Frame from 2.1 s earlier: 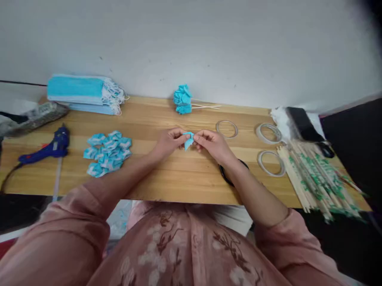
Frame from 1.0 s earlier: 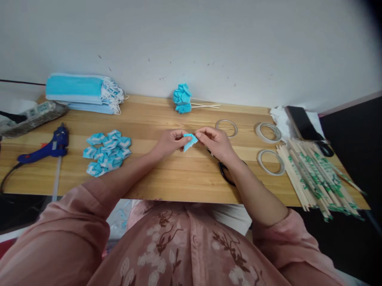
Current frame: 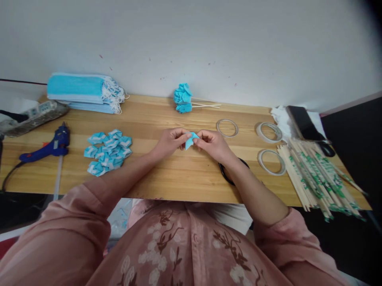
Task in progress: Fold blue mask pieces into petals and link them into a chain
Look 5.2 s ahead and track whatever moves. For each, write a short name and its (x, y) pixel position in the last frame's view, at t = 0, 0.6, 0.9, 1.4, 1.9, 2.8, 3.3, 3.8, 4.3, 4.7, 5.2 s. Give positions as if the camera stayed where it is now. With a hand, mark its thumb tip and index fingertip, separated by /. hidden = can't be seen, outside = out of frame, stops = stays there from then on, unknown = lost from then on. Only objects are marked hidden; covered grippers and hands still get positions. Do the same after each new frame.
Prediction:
blue folded mask petal: (191, 140) (195, 134) (195, 134) (195, 135) (194, 135) (193, 132) (193, 131) (192, 131) (189, 133) stops
left hand: (196, 134)/(188, 141) (187, 138)/(190, 138) (191, 139)/(192, 141) (193, 139)/(191, 142) (191, 139)/(188, 141) (191, 136)/(189, 136) (194, 136)/(187, 138) stops
right hand: (192, 140)/(197, 145) (196, 135)/(200, 141) (196, 136)/(199, 141) (195, 137)/(198, 143) (194, 139)/(197, 143) (194, 136)/(198, 142) (196, 136)/(198, 141) (193, 138)/(199, 146) (197, 135)/(194, 134) (194, 137)/(192, 138) (195, 136)/(193, 138)

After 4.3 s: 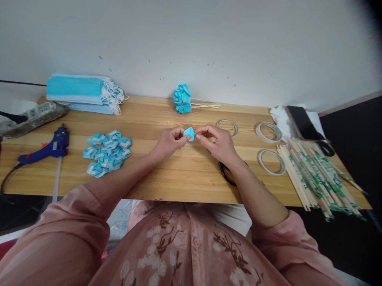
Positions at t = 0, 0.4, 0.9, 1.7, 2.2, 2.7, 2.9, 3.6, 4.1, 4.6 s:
blue folded mask petal: (189, 133) (190, 134) (190, 135) (190, 135) (189, 132) (190, 133) (190, 134) (191, 135) (195, 143) (193, 139)
left hand: (193, 138)/(184, 141) (195, 140)/(185, 143) (193, 139)/(186, 144) (193, 139)/(187, 143) (191, 137)/(187, 140) (192, 138)/(187, 141) (192, 139)/(187, 142) (193, 139)/(187, 142) (196, 147)/(188, 149) (193, 143)/(187, 146)
right hand: (196, 135)/(194, 134) (194, 137)/(192, 138) (195, 136)/(193, 138) (197, 136)/(195, 141) (197, 134)/(194, 130) (196, 138)/(196, 140) (196, 138)/(197, 141) (198, 133)/(194, 136) (203, 128)/(206, 133) (221, 146)/(219, 147)

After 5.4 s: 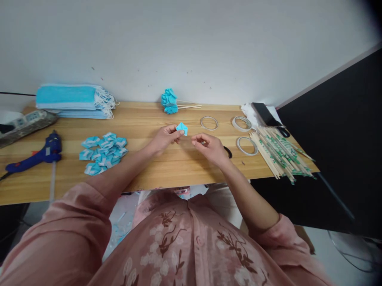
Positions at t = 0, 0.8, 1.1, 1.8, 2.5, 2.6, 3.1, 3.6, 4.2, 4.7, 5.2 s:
left hand: (186, 133)/(181, 135) (181, 127)/(179, 130) (180, 127)/(178, 129) (180, 126)/(178, 130) (181, 125)/(181, 131) (179, 122)/(178, 131) (182, 133)/(178, 135) stops
right hand: (192, 142)/(191, 141) (178, 130)/(180, 134) (178, 130)/(179, 134) (179, 129)/(178, 134) (181, 130)/(183, 135) (182, 131)/(185, 137) (183, 135)/(187, 140) (210, 130)/(206, 129) (203, 143)/(201, 145) (206, 139)/(204, 141) (192, 134)/(188, 134)

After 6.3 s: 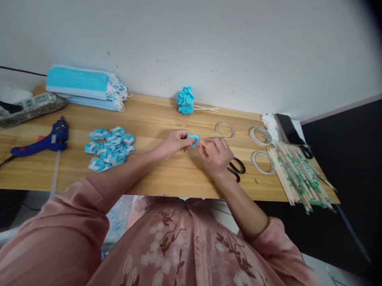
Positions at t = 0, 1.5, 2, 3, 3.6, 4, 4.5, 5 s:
right hand: (202, 142)/(198, 144) (198, 142)/(194, 143) (193, 146)/(192, 140) (200, 141)/(199, 131) (227, 134)/(225, 123) (225, 165)/(223, 156) (227, 177)/(224, 175) (248, 155)/(243, 163)

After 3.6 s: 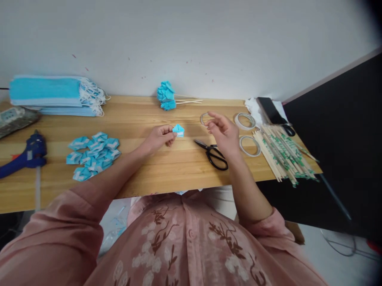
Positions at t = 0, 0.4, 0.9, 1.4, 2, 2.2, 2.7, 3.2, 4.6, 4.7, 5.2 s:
right hand: (209, 124)/(206, 114) (213, 154)/(211, 146) (216, 166)/(213, 164) (233, 141)/(230, 150) (206, 144)/(206, 147) (206, 143)/(208, 148) (207, 141)/(207, 145) (211, 139)/(209, 141) (186, 128)/(182, 129) (186, 129)/(181, 130) (185, 130)/(182, 133)

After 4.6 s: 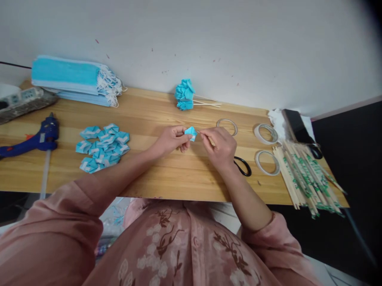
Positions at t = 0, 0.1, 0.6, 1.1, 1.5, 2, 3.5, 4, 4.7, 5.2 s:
right hand: (202, 133)/(196, 134) (202, 134)/(196, 134) (200, 135)/(196, 137) (199, 136)/(196, 138) (198, 137)/(195, 139) (201, 135)/(197, 137) (197, 137)/(194, 137) (200, 137)/(191, 134) (195, 139)/(198, 142) (197, 138)/(201, 136)

